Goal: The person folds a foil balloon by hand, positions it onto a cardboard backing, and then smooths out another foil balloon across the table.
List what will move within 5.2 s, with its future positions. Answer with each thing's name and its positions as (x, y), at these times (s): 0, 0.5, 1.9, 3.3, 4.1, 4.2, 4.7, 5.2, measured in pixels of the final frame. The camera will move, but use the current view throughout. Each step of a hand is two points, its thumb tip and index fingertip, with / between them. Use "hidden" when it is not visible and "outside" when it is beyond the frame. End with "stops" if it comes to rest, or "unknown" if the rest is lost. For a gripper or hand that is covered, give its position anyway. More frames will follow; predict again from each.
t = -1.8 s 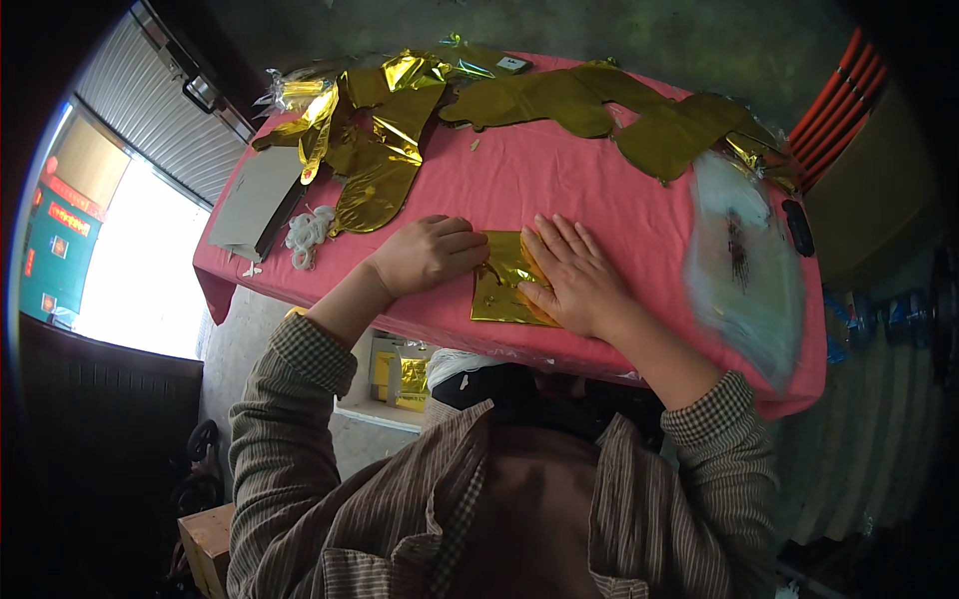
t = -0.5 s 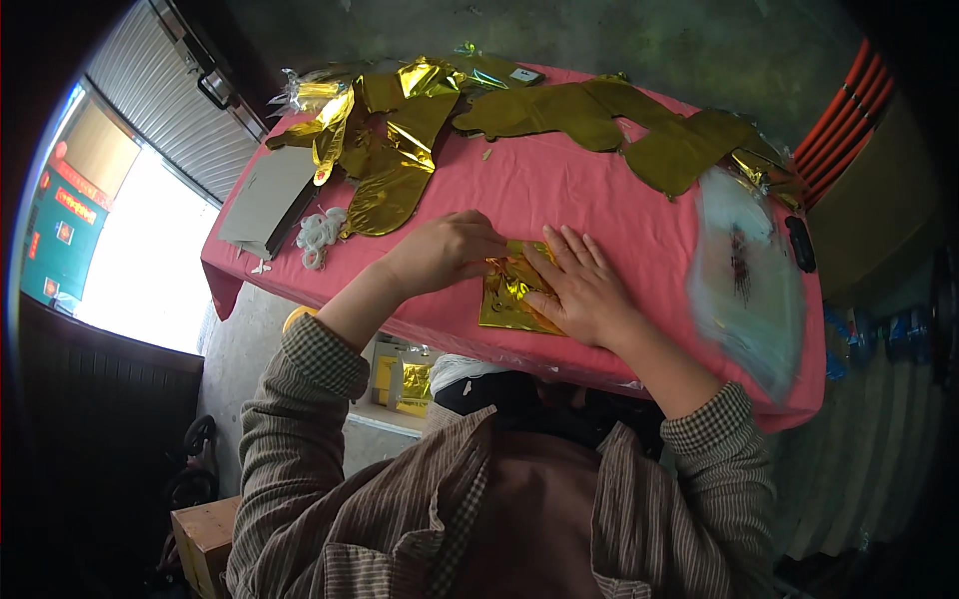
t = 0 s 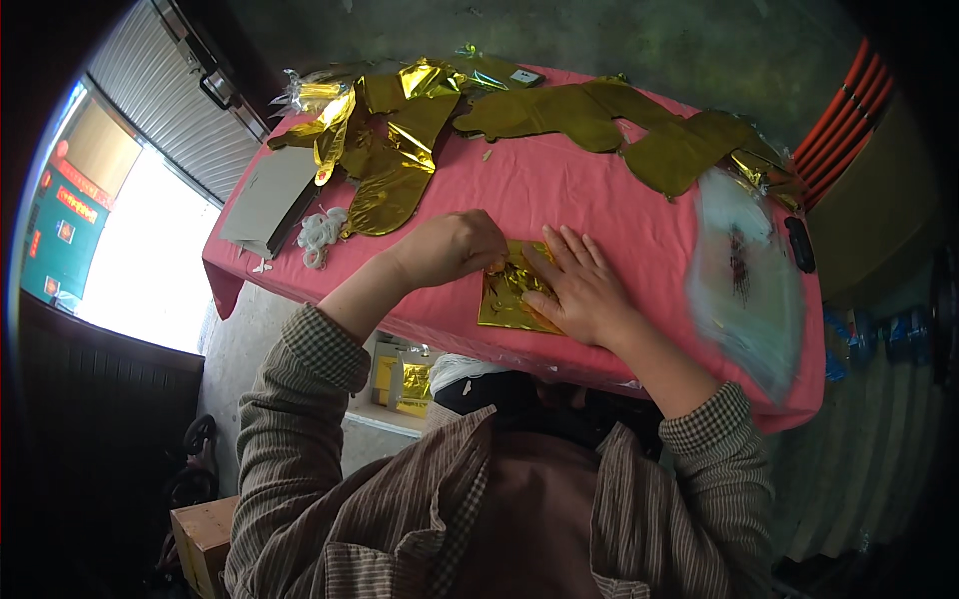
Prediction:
folded gold foil balloon: (520, 285) (520, 285) (522, 286) (519, 290) (532, 236) (537, 219) (565, 231) (564, 251)
left hand: (495, 265)/(501, 256) (497, 260)/(502, 250) (476, 283)/(489, 265) (494, 330)/(514, 266) (496, 264)/(502, 254) (507, 251)/(515, 248) (521, 237)/(533, 235) (507, 226)/(512, 233)

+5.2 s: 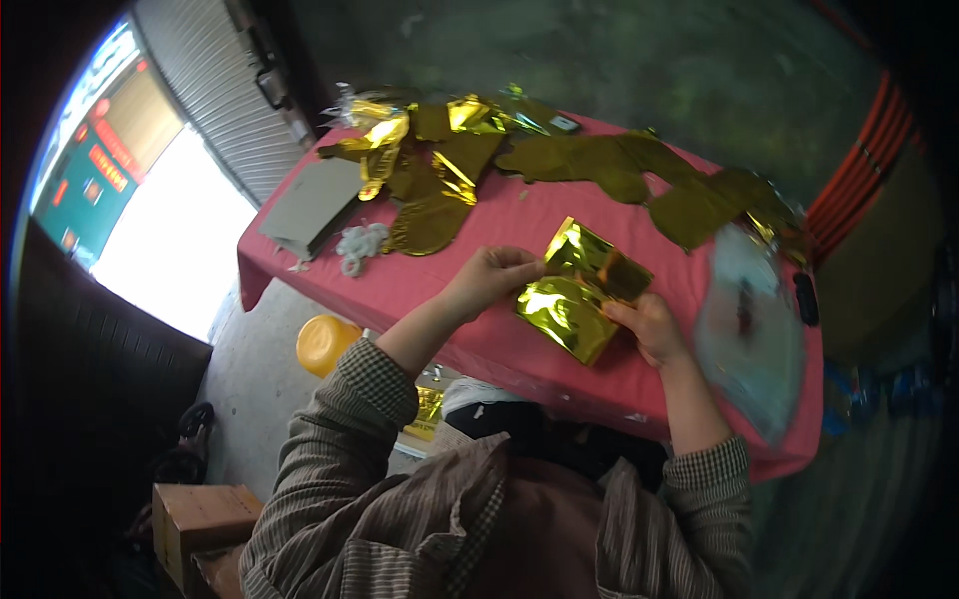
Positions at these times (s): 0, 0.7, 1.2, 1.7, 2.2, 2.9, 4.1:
grey cardboard backing sheet: (310, 202) (304, 196) (308, 196) (308, 195) (309, 196) (307, 203) (277, 166)
left hand: (536, 262)/(539, 269) (330, 213)/(330, 213) (336, 212)/(332, 214) (328, 209)/(322, 211) (345, 222)/(327, 221) (381, 202)/(377, 172) (336, 104)/(330, 113)

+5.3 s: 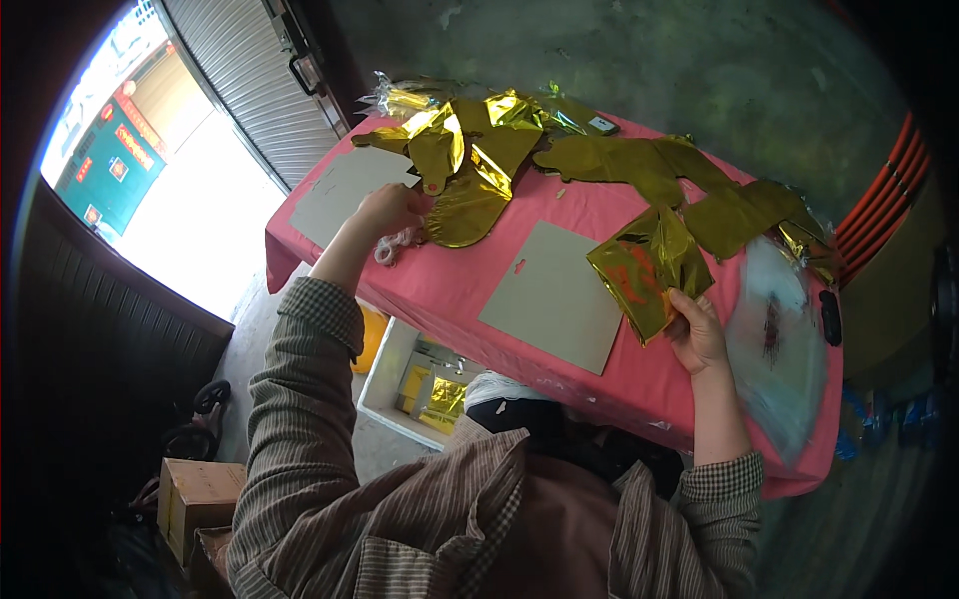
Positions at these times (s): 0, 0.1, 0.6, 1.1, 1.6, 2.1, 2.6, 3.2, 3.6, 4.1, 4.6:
folded gold foil balloon: (649, 271) (649, 271) (648, 272) (653, 267) (654, 269) (602, 275) (604, 311) (599, 313) stops
grey cardboard backing sheet: (557, 295) (557, 295) (557, 295) (557, 295) (557, 295) (575, 325) (586, 312) stops
small white ribbon coil: (409, 228) (409, 228) (411, 189) (553, 282) (581, 291) hidden hidden hidden hidden hidden hidden
left hand: (418, 224)/(414, 215) (414, 221)/(412, 212) (415, 190)/(413, 190) (552, 282)/(551, 278) (575, 286)/(576, 271) (549, 324)/(546, 282) (572, 312)/(592, 278) unknown
right hand: (675, 289)/(668, 280) (675, 290)/(668, 283) (677, 290)/(670, 282) (678, 292)/(668, 275) (679, 284)/(673, 285) (635, 289)/(631, 296) (626, 312)/(629, 318) (647, 302)/(653, 275) (610, 331)/(630, 278) stops

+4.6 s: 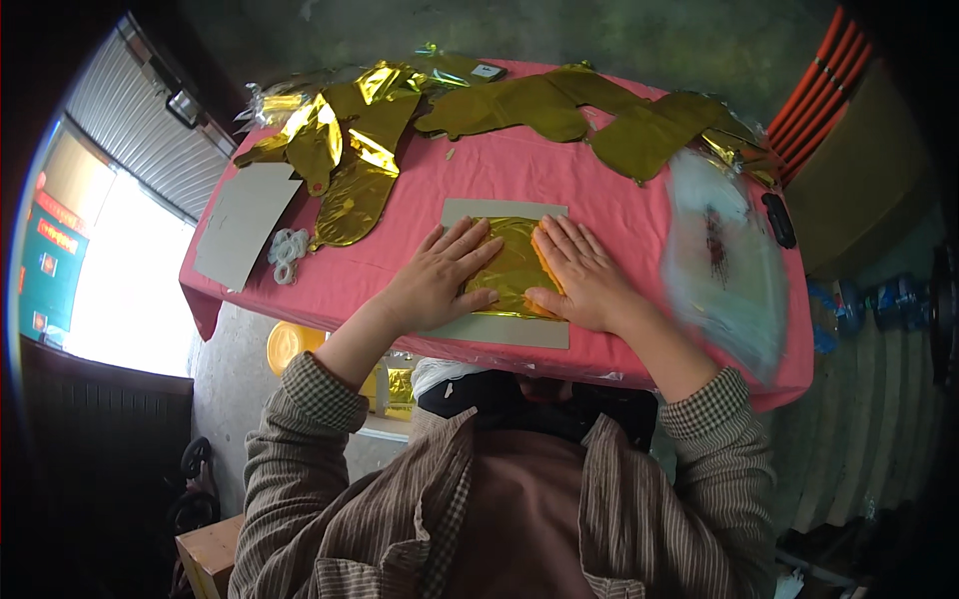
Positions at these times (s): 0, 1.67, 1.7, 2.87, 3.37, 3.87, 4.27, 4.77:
folded gold foil balloon: (512, 267) (552, 248) (555, 247) (560, 264) hidden hidden hidden hidden
clear plastic bag with printed text: (719, 252) (728, 262) (730, 264) (411, 257) (411, 252) (413, 232) (413, 247) (414, 245)
left hand: (492, 296)/(497, 238) (686, 305)/(694, 283) (687, 306)/(689, 285) (352, 301)/(362, 280) (485, 254)/(488, 216) (492, 228)/(490, 190) (492, 249)/(484, 205) (473, 241)/(462, 226)
right hand: (532, 291)/(543, 226) (545, 270)/(555, 221) (546, 268)/(556, 220) (557, 259)/(567, 216) unknown

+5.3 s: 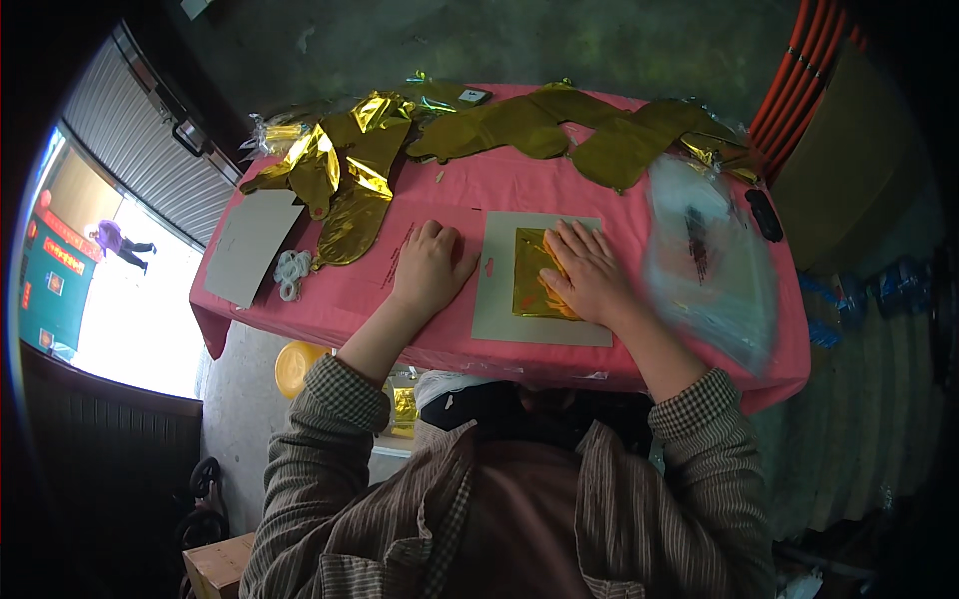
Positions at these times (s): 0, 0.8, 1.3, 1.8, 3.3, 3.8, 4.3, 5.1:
clear plastic bag with printed text: (408, 261) (411, 260) (416, 258) (424, 265) (456, 264) (458, 269) (459, 270) (485, 272)
left hand: (472, 257)/(453, 245) (470, 251)/(461, 249) (471, 265)/(457, 261) (486, 267)/(474, 254) (514, 270)/(506, 262) (518, 280)/(520, 271) (523, 285)/(520, 266) (568, 306)/(540, 245)

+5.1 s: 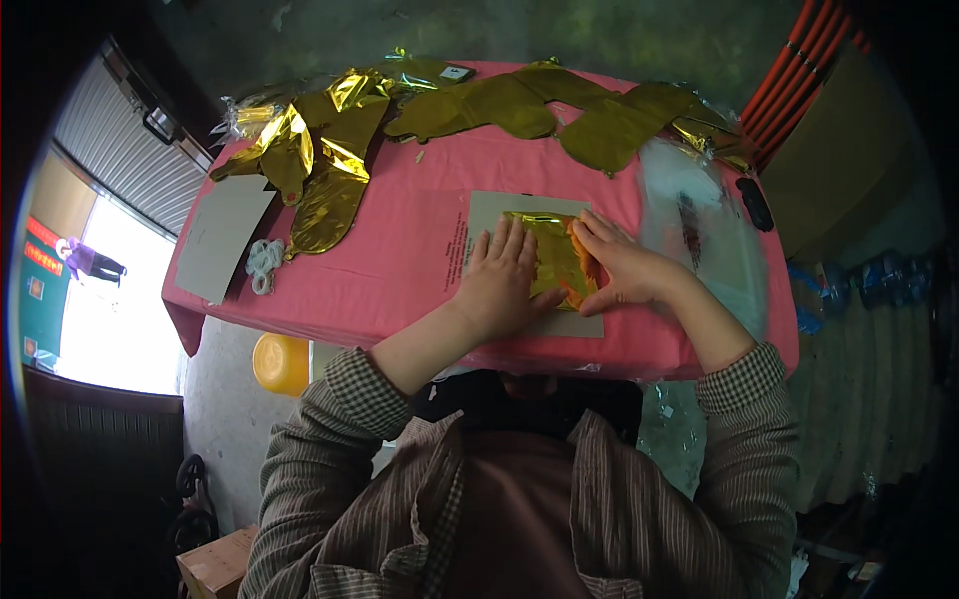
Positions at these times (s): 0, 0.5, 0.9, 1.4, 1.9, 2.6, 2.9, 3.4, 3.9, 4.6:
folded gold foil balloon: (545, 262) (541, 262) (544, 262) (541, 262) (531, 260) (504, 255) (503, 253) (504, 256) (481, 258) (470, 258)
grey cardboard backing sheet: (532, 264) (532, 265) (534, 264) (530, 265) (524, 266) (496, 262) (494, 262) (494, 264) (472, 265) (460, 265)

